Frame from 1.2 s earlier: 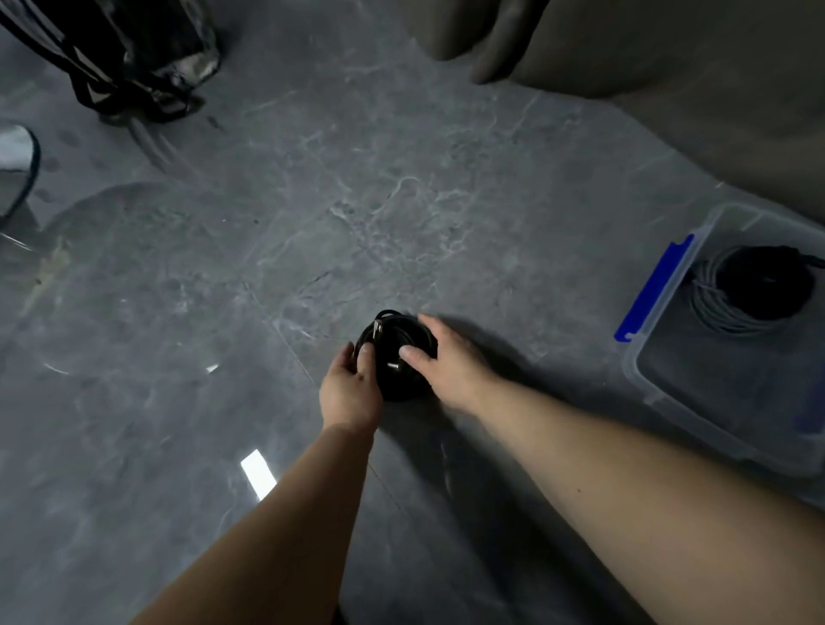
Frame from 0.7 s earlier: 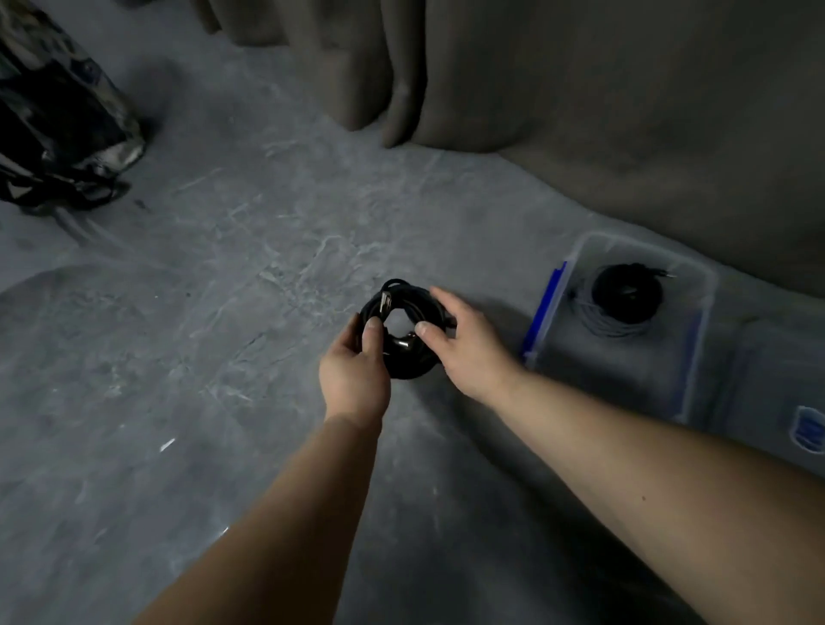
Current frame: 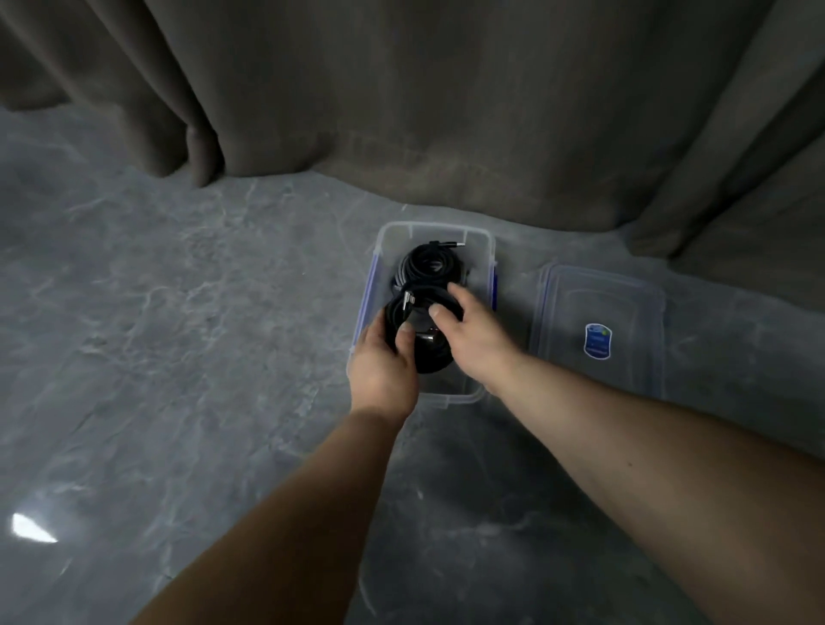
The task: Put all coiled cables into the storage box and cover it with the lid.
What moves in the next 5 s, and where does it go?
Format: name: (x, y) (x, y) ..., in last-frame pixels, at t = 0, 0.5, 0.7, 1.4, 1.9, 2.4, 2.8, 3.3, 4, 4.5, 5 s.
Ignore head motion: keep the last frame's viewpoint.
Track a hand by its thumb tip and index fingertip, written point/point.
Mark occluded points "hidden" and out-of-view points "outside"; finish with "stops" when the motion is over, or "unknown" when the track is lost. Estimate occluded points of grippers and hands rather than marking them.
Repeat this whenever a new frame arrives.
clear plastic lid with blue label: (599, 338) (599, 338) (599, 338) (599, 338) (584, 351) (579, 329) (519, 264) (423, 300) (433, 307) (416, 302) (402, 300)
left hand: (403, 321)/(392, 306) (415, 311)/(387, 304) (412, 309)/(388, 306) (514, 274)/(480, 249) (588, 326)/(539, 304) (599, 302)/(540, 289) (522, 250)/(463, 239) (403, 299)/(360, 275) (391, 323)/(372, 286) (379, 314)/(365, 273) (405, 307)/(386, 268)
right hand: (427, 303)/(446, 280) (424, 315)/(447, 302) (423, 315)/(445, 305) (553, 295)/(572, 274) (599, 331)/(638, 321) (610, 314)/(646, 309) (544, 249)/(587, 231) (423, 298)/(462, 274) (468, 313)/(479, 290) (455, 308)/(463, 276) (436, 309)/(464, 265)

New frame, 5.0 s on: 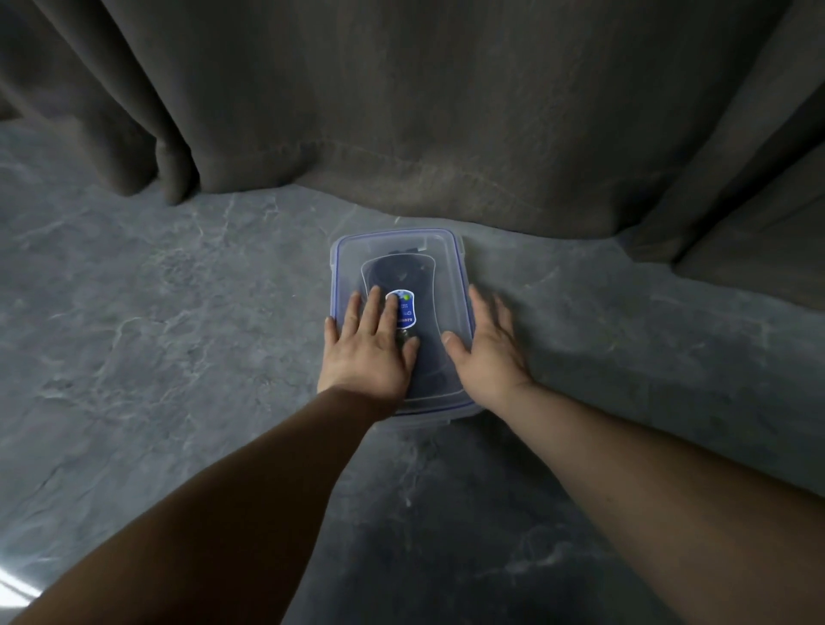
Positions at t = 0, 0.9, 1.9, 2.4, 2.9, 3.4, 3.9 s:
left hand: (412, 330)/(388, 288) (458, 331)/(443, 284) (455, 332)/(437, 286) (335, 318)/(323, 276) (335, 319)/(319, 308) (347, 322)/(339, 305) (347, 320)/(325, 298)
right hand: (445, 330)/(471, 282) (474, 309)/(493, 286) (456, 318)/(465, 315) (381, 334)/(382, 279) (346, 333)/(348, 286) (346, 333)/(350, 286) (348, 330)/(355, 282)

